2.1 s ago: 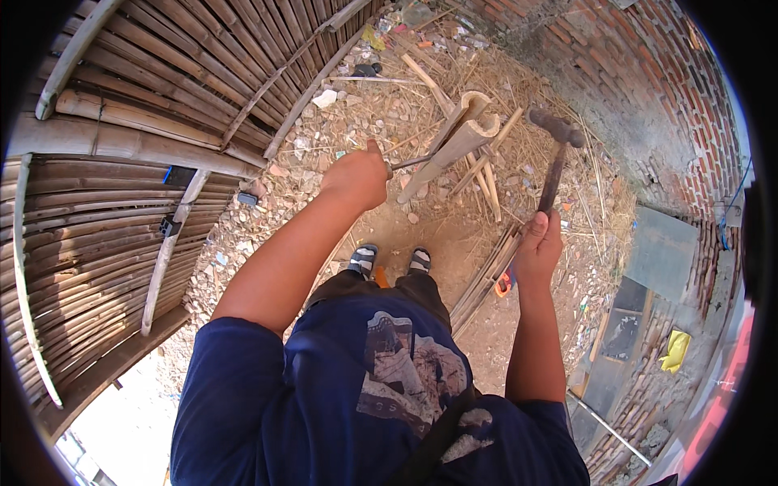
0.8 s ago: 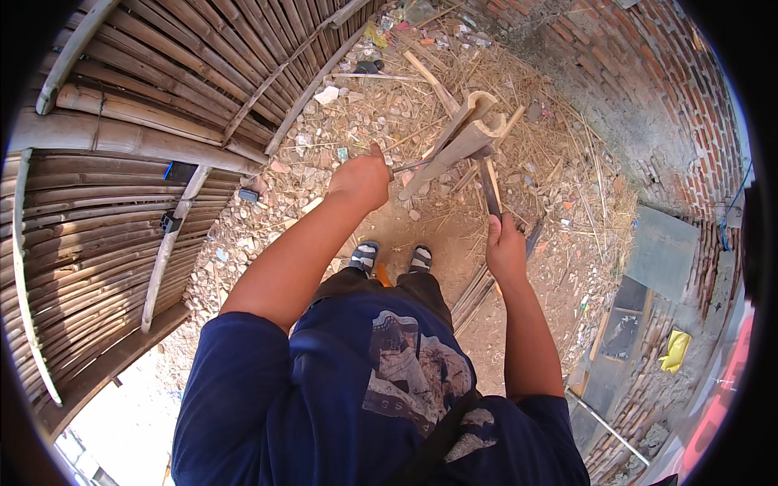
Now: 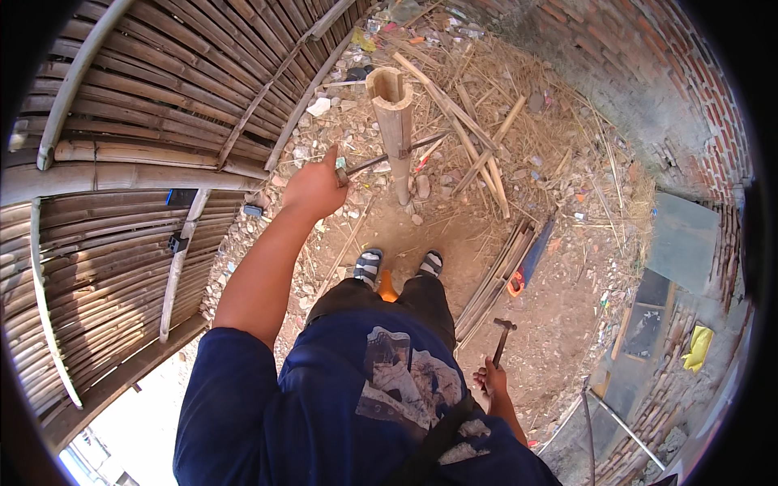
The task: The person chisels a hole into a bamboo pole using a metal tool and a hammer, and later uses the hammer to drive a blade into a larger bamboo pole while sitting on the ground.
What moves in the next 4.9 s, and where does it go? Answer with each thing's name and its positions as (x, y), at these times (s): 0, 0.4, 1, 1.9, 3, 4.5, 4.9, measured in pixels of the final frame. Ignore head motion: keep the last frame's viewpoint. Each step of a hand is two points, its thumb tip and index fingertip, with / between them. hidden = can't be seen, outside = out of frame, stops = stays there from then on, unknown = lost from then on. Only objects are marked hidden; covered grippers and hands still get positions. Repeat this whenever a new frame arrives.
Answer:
hammer with wooden handle: (500, 347) (516, 360) (500, 238) (534, 193) (500, 198) (496, 197) (471, 214)
machete with wooden handle: (379, 159) (388, 147) (394, 118) (434, 158) (408, 168) (401, 186) (385, 179)
thick split bamboo pole: (397, 143) (396, 135) (404, 107) (450, 172) (429, 174) (424, 192) (406, 186)
left hand: (344, 189)/(330, 150) (356, 178)/(338, 141) (357, 140)/(348, 102) (392, 170)/(375, 156) (354, 184)/(338, 179) (347, 199)/(337, 190) (333, 198)/(324, 190)
right hand: (489, 355)/(484, 365) (512, 375)/(506, 384) (502, 258)/(502, 263) (528, 222)/(539, 209) (509, 230)/(524, 221) (506, 231)/(523, 222) (485, 235)/(502, 229)

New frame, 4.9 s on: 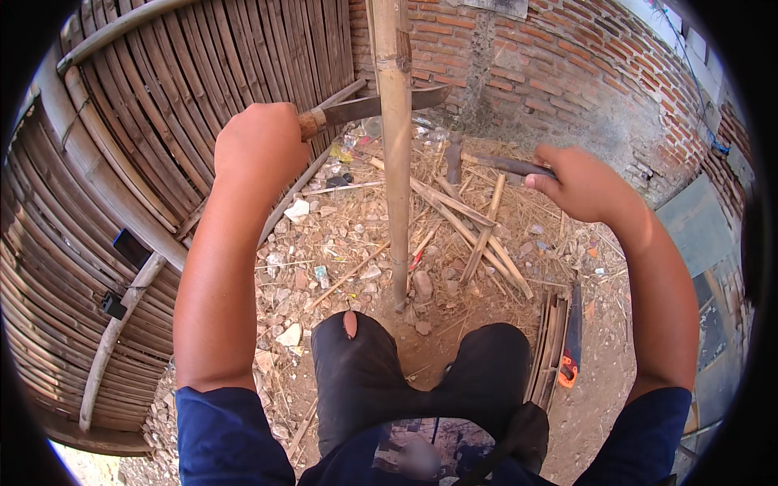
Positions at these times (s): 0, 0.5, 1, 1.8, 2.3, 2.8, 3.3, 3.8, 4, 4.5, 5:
hammer with wooden handle: (498, 163) (480, 80) (507, 42) (510, 111) (519, 64) (529, 32) (518, 67) (483, 110) (529, 35) (519, 36) (498, 28)
machete with wooden handle: (367, 107) (372, 110) (369, 112) (377, 115) (374, 116) (375, 121) (395, 122) (393, 128) (388, 120) (367, 121) (358, 123)
thick split bamboo pole: (396, 119) (401, 117) (399, 121) (406, 120) (402, 118) (403, 121) (422, 120) (423, 124) (414, 124) (393, 124) (385, 127)
left hand: (294, 144)/(283, 136) (297, 144)/(285, 134) (290, 146)/(280, 135) (310, 158)/(294, 145) (321, 160)/(299, 152) (317, 162)/(295, 156) (330, 160)/(311, 152) (326, 163)/(309, 154) (325, 158)/(309, 150) (310, 160)/(291, 154) (301, 163)/(282, 156)
right hand: (531, 175)/(547, 173) (518, 110)/(537, 110) (536, 84)/(556, 93) (549, 130)/(560, 124) (544, 89)/(555, 88) (544, 86)/(560, 83) (548, 113)/(554, 103) (528, 134)/(530, 124) (550, 94)/(551, 84) (535, 82)/(545, 78) (531, 72)/(529, 56)

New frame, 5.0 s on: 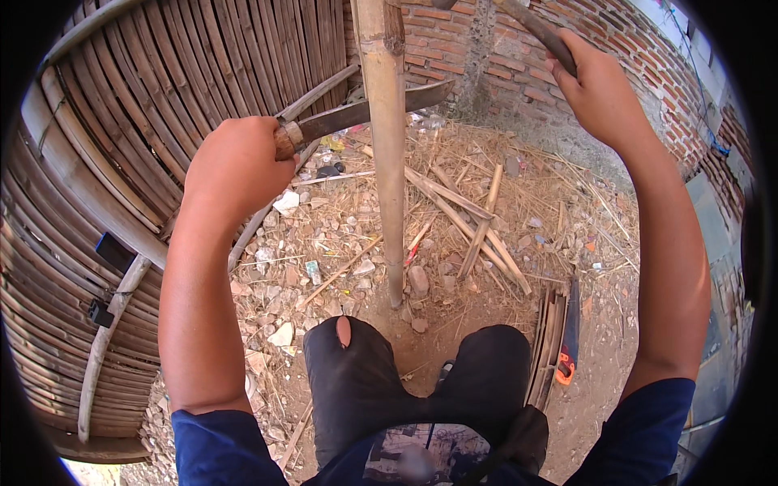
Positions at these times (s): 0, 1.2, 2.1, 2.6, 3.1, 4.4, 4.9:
hammer with wooden handle: (520, 13) (511, 23) (487, 85) (482, 86) (533, 22) (506, 67) (469, 114)
machete with wooden handle: (356, 113) (373, 122) (366, 124) (364, 130) (362, 136) (360, 144) (348, 147)
thick split bamboo pole: (388, 119) (405, 122) (397, 124) (395, 129) (392, 135) (391, 139) (378, 142)
left hand: (290, 161)/(268, 153) (302, 170)/(283, 160) (296, 173)/(276, 163) unknown
right hand: (555, 65)/(553, 47) (550, 78)/(549, 69) (533, 128)/(529, 113) (533, 119)/(534, 109) (544, 89)/(547, 82) (531, 123)/(531, 113) (520, 152)/(518, 140)

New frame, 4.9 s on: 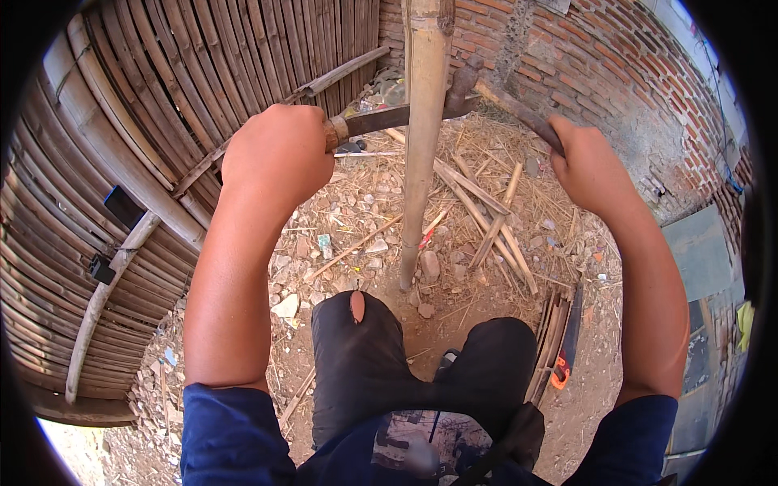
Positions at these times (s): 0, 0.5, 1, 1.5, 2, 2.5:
hammer with wooden handle: (511, 106) (548, 74) (541, 100) (507, 77) (535, 24) (510, 53)
machete with wooden handle: (393, 118) (405, 122) (421, 119) (409, 113) (404, 118) (422, 124)
thick split bamboo pole: (424, 117) (435, 121) (455, 123) (438, 119) (434, 122) (451, 130)
left hand: (317, 158)/(303, 147) (326, 167)/(319, 157) (373, 167)/(350, 149) (359, 165)/(340, 153) (358, 173)/(335, 161) (379, 186)/(355, 172)
right hand: (555, 149)/(554, 138) (579, 121)/(581, 114) (564, 161)/(577, 158) (549, 135)/(556, 125) (558, 99)/(564, 95) (542, 121)/(547, 109)

